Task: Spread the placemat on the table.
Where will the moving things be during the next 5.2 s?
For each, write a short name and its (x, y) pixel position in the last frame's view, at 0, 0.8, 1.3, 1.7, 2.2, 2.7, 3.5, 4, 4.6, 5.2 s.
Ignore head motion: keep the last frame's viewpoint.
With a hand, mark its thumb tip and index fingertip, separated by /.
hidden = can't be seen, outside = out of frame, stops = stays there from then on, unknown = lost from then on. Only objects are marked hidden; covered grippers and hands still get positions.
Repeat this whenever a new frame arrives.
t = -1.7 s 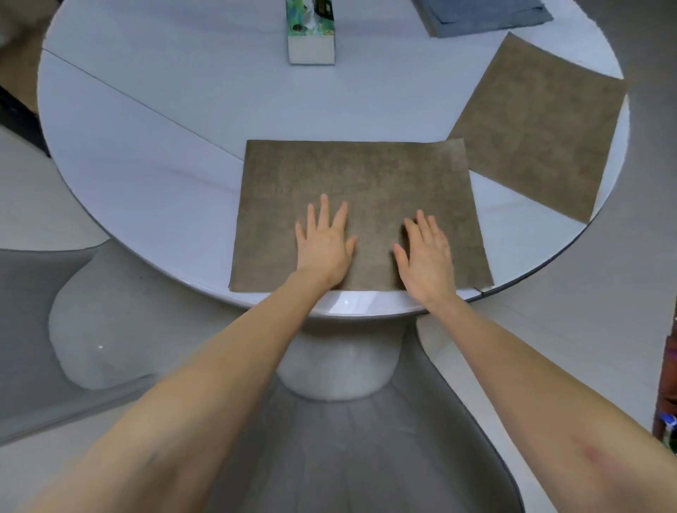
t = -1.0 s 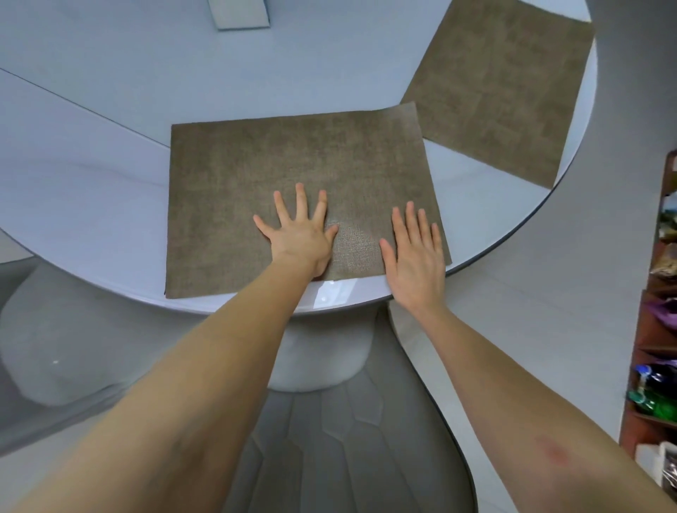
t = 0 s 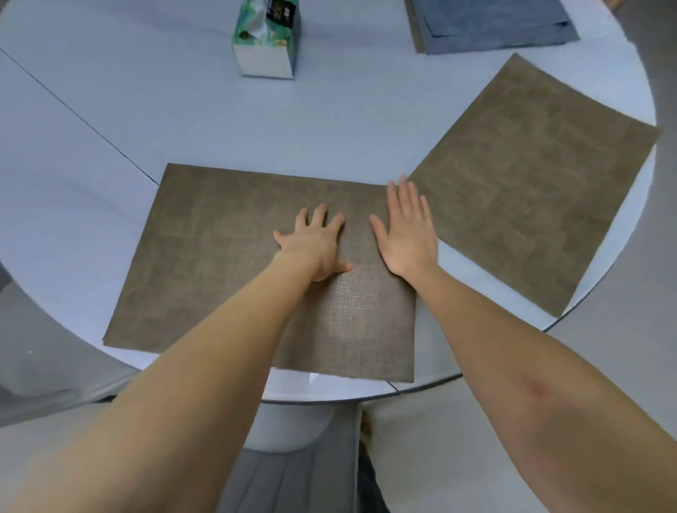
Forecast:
blue-gray placemat: (492, 15) (492, 15) (492, 15) (492, 15) (492, 15) (492, 15) (492, 15) (492, 15) (492, 15) outside
left hand: (353, 264)/(340, 211) (299, 223)/(300, 189) (230, 212)/(239, 179) (166, 214)/(144, 181) (152, 315)/(163, 269) (161, 304)/(164, 266) outside/(649, 352) (642, 52)/(605, 35) (557, 12)/(526, 0) (531, 58)/(504, 43)
right hand: (373, 214)/(395, 182) (314, 239)/(335, 209) (234, 262)/(260, 235) (231, 267)/(257, 239) (233, 268)/(259, 241) (275, 353)/(304, 317) outside outside outside (548, 20)/(524, 8)

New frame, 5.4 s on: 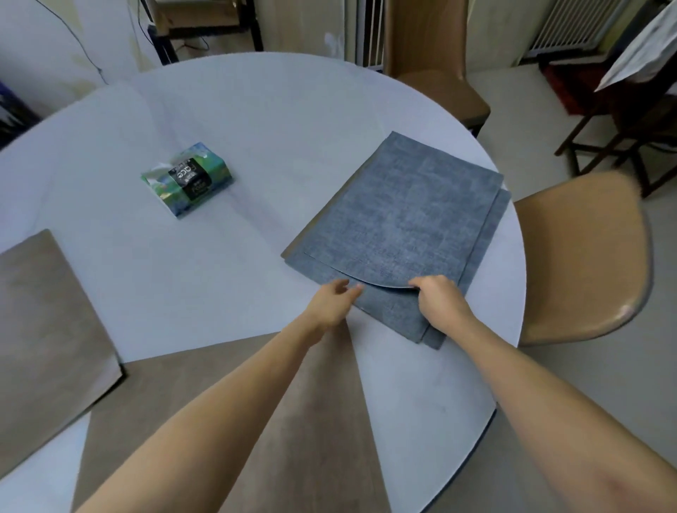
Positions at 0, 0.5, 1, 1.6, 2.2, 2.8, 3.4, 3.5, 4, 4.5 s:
blue-gray placemat: (407, 212) (390, 256) (22, 361) outside outside outside outside outside outside outside
left hand: (363, 284)/(351, 281) (323, 267)/(333, 257) outside unknown
right hand: (434, 291)/(413, 286) (352, 317)/(328, 297) (107, 433)/(66, 397) outside outside outside outside outside outside outside

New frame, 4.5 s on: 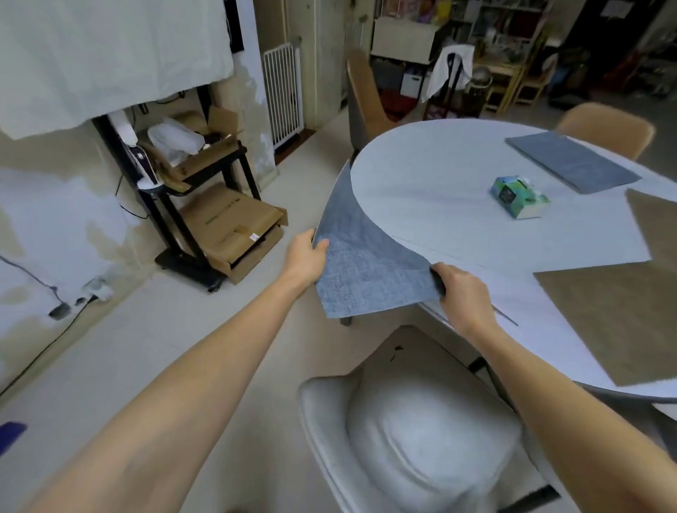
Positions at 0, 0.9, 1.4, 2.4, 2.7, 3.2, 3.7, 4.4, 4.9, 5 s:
blue-gray placemat: (379, 267) (367, 191) (446, 188) (498, 257) (478, 251) (455, 252) (456, 254) stops
left hand: (324, 238)/(330, 245) (330, 149)/(334, 155) (416, 147)/(421, 154) (454, 219)/(451, 223) (432, 223)/(430, 222) (408, 225)/(410, 217) (404, 251)/(422, 228) (397, 259)/(417, 232) stops
right hand: (444, 288)/(434, 276) (404, 204)/(403, 192) (461, 209)/(458, 206) (484, 286)/(489, 282) (464, 281)/(465, 281) (439, 288)/(436, 281) (425, 270)/(448, 281) (415, 276)/(456, 281) stops

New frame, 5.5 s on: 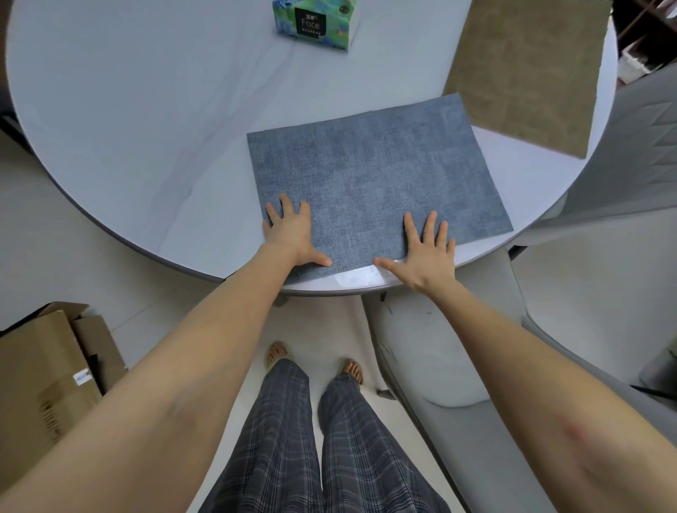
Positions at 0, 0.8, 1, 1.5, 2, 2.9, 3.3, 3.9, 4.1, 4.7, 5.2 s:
left hand: (331, 264)/(301, 199) (348, 201)/(314, 187) (398, 199)/(387, 166) (403, 210)/(390, 172) (401, 132)/(404, 103) (393, 132)/(399, 107) (371, 140)/(371, 114) (282, 160)/(267, 132) (268, 176)/(245, 145) (299, 264)/(297, 211) (285, 288)/(296, 213)
right hand: (375, 258)/(410, 211) (383, 207)/(394, 175) (413, 216)/(426, 185) (477, 220)/(504, 199) (424, 151)/(446, 131) (420, 137)/(440, 117) (420, 139)/(439, 118) (328, 178)/(340, 154) (329, 180)/(345, 155) (321, 233)/(341, 205) (320, 234)/(342, 206)

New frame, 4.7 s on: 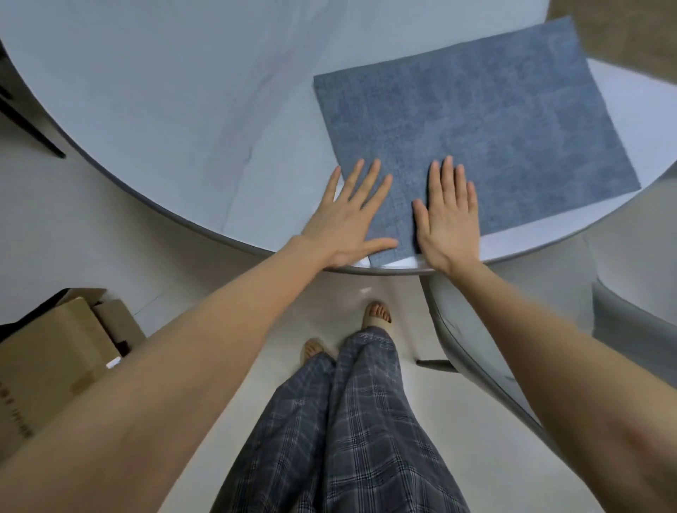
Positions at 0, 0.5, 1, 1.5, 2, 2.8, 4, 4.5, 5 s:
left hand: (395, 238)/(386, 173) (379, 268)/(386, 176) (380, 264)/(389, 207) (443, 221)/(439, 214) outside outside outside outside outside
right hand: (419, 199)/(438, 164) (418, 201)/(439, 164) (410, 213)/(429, 174) (524, 284)/(507, 279) outside outside outside outside outside

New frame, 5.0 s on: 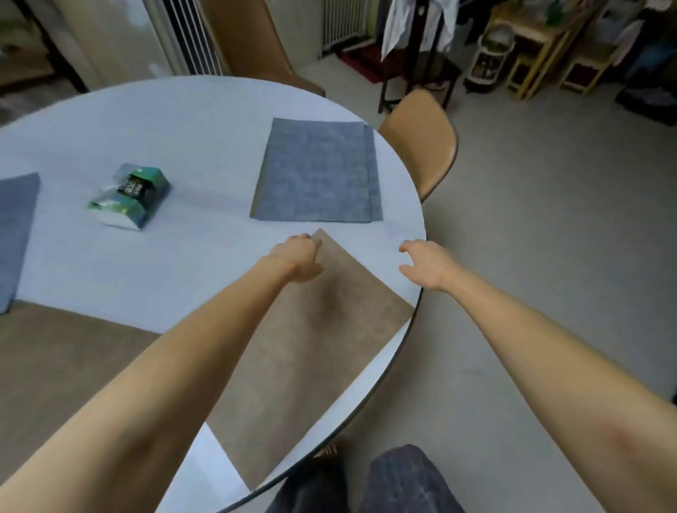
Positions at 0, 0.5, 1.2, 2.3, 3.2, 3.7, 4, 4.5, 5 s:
blue-gray placemat: (315, 169) (315, 169) (318, 167) (390, 102) (436, 56) (376, 21) (313, 14) (244, 41) (158, 41)
left hand: (322, 266)/(318, 237) (350, 208)/(330, 192) (356, 198)/(344, 196) (378, 90)/(377, 100) (433, 17)/(429, 25) outside outside (260, 19)/(253, 22) (182, 24)/(182, 29)
right hand: (402, 262)/(401, 246) (382, 178)/(362, 172) (363, 173)/(351, 173) (450, 69)/(432, 64) (487, 19)/(475, 21) outside outside outside outside/(140, 5)

